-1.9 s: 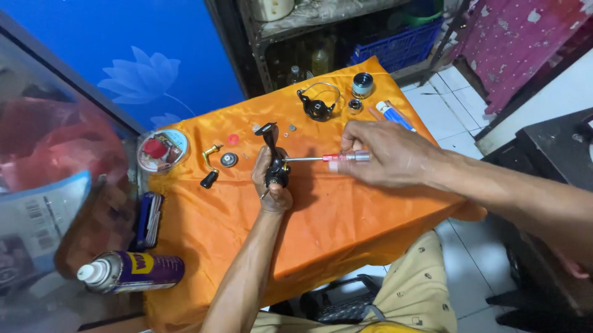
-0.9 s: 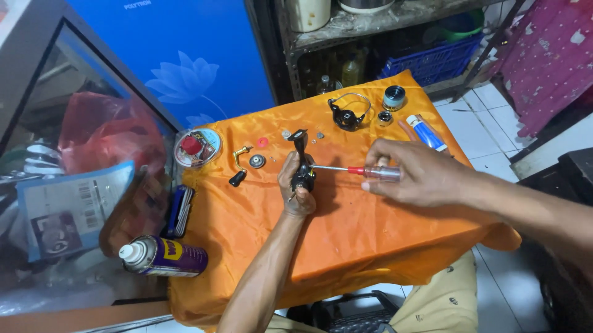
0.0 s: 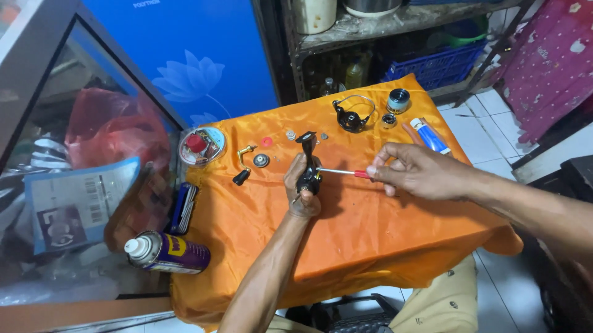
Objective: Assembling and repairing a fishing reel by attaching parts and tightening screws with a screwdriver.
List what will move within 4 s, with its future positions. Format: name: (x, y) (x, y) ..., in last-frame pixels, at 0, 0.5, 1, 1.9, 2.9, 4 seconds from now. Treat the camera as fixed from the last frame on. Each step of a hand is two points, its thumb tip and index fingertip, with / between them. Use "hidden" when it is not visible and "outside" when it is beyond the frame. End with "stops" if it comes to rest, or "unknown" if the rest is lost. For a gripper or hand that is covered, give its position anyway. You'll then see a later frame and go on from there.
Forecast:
black and gold fishing reel body: (309, 177) (310, 178) (313, 177) (314, 179) (316, 178) (294, 167)
red-handled screwdriver: (362, 174) (363, 173) (362, 174) (368, 180) (360, 174) (399, 169)
left hand: (302, 198)/(321, 166) (302, 199)/(322, 163) (313, 190)/(321, 159) (304, 192)/(324, 157) (310, 182)/(326, 150) (258, 153)/(316, 144)
right hand: (373, 173)/(376, 173) (375, 170)/(367, 174) (377, 184)/(361, 177) (373, 193)/(362, 177) (374, 189)/(362, 181) (407, 185)/(402, 178)

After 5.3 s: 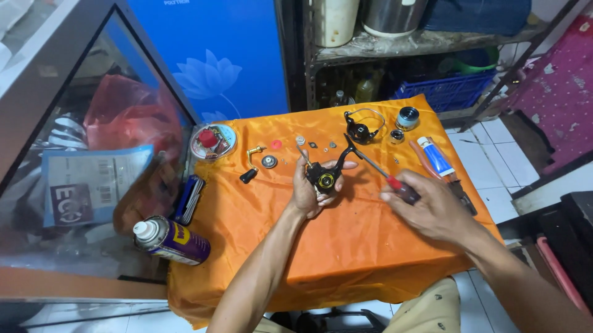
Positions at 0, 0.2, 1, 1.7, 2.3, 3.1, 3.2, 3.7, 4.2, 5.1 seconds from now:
black and gold fishing reel body: (324, 176) (323, 177) (328, 181) (328, 184) (326, 184) (312, 178) (312, 178) (309, 172) stops
red-handled screwdriver: (389, 179) (343, 159) (316, 157) (320, 152) (319, 154) (309, 155) (312, 152) (342, 163) (355, 182) (354, 182)
left hand: (302, 150)/(352, 163) (302, 150)/(350, 166) (315, 158)/(343, 176) (317, 156)/(348, 178) (315, 158)/(336, 177) (298, 161)/(328, 159) (298, 158)/(329, 156) (291, 168)/(317, 149) (290, 165)/(315, 151) (294, 166)/(319, 146)
right hand: (388, 200)/(393, 199) (344, 177)/(345, 180) (335, 173)/(332, 159) (336, 177)/(331, 160) (331, 184)/(323, 171) (319, 177)/(315, 163) (319, 176)/(317, 163) (355, 183)/(344, 160) (370, 193)/(367, 179) (369, 192)/(361, 178)

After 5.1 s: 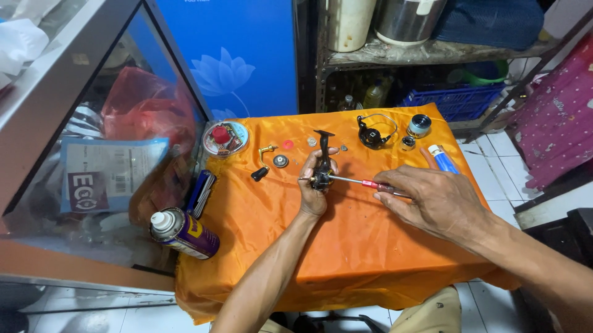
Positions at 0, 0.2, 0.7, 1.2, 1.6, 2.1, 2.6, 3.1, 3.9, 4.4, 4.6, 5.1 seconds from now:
red-handled screwdriver: (369, 184) (369, 183) (371, 187) (374, 183) (389, 176) stops
left hand: (308, 166)/(333, 148) (310, 168)/(332, 148) (310, 172)/(328, 154) (310, 171)/(330, 153) (305, 158)/(344, 158) (307, 158)/(343, 166) stops
right hand: (384, 195)/(377, 180) (382, 195)/(376, 180) (386, 200)/(379, 188) (387, 196)/(380, 184) (399, 189)/(401, 169) (395, 188)/(396, 170) (398, 188)/(399, 171) (397, 189)/(398, 171) (398, 188)/(399, 171) (399, 188)/(399, 172) (399, 189)/(401, 169) (399, 190)/(403, 175)

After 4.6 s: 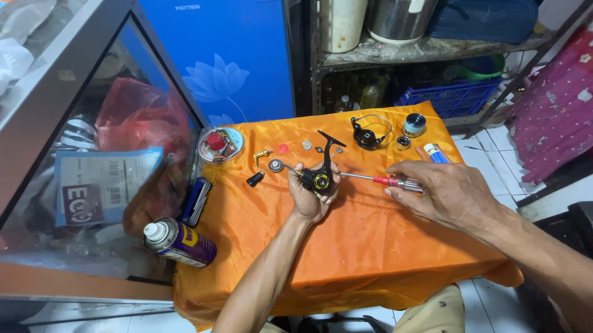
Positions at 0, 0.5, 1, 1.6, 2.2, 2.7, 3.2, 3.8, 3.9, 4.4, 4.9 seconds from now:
red-handled screwdriver: (381, 180) (382, 181) (384, 180) (368, 183) (367, 188) (369, 188) (370, 189) (368, 189) (368, 187) (369, 191) (369, 193)
left hand: (300, 163)/(335, 171) (302, 162)/(339, 171) (302, 164)/(339, 168) (307, 170)/(335, 164) (307, 177)/(329, 162) (308, 181)/(326, 161) (306, 180)/(326, 163) (309, 181)/(329, 164) stops
right hand: (391, 191)/(393, 170) (391, 191)/(395, 176) (394, 192)/(399, 174) (379, 194)/(377, 183) (382, 193)/(381, 185) (381, 198)/(379, 188) (380, 201)/(378, 190) (383, 201)/(386, 189) (383, 198)/(383, 188) (383, 198)/(387, 197) (379, 212)/(382, 186)

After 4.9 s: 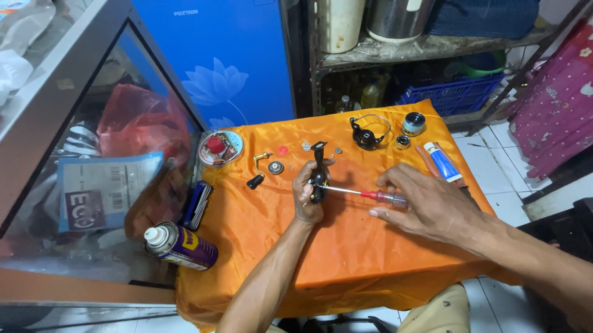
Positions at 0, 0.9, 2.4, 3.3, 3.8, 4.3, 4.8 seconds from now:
left hand: (309, 185)/(327, 165) (309, 184)/(327, 165) (309, 185)/(326, 166) (310, 185)/(326, 165) (311, 184)/(327, 167) (315, 187)/(333, 167) (302, 167)/(326, 160)
right hand: (378, 212)/(381, 186) (378, 200)/(383, 200) (380, 199)/(370, 194) (387, 200)/(369, 196) (375, 209)/(366, 193) (374, 206)/(367, 195) (376, 198)/(370, 183)

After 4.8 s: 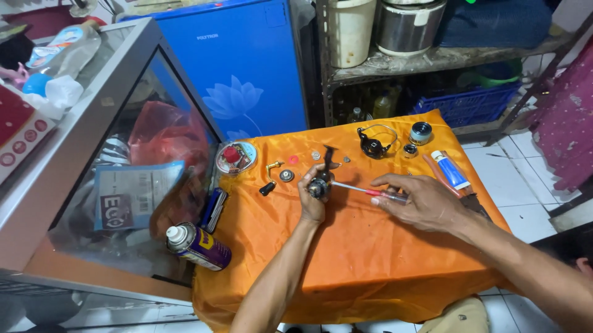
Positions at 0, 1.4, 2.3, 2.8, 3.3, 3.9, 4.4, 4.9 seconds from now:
black and gold fishing reel body: (321, 183) (314, 174) (313, 173) (309, 172) (311, 173) (326, 175) (330, 176) (332, 177)
red-handled screwdriver: (372, 192) (359, 165) (363, 164) (353, 203) (346, 211) (359, 162) stops
left hand: (309, 173)/(332, 168) (295, 162)/(332, 155) (296, 160)/(332, 154) (292, 161)/(326, 155) (294, 161)/(327, 156) (312, 166)/(337, 160) (317, 166)/(339, 160) (322, 167)/(341, 163)
right hand: (378, 202)/(373, 188) (360, 173)/(363, 159) (357, 174)/(361, 161) (356, 217)/(357, 212) (352, 220)/(353, 217) (347, 183)/(348, 180) stops

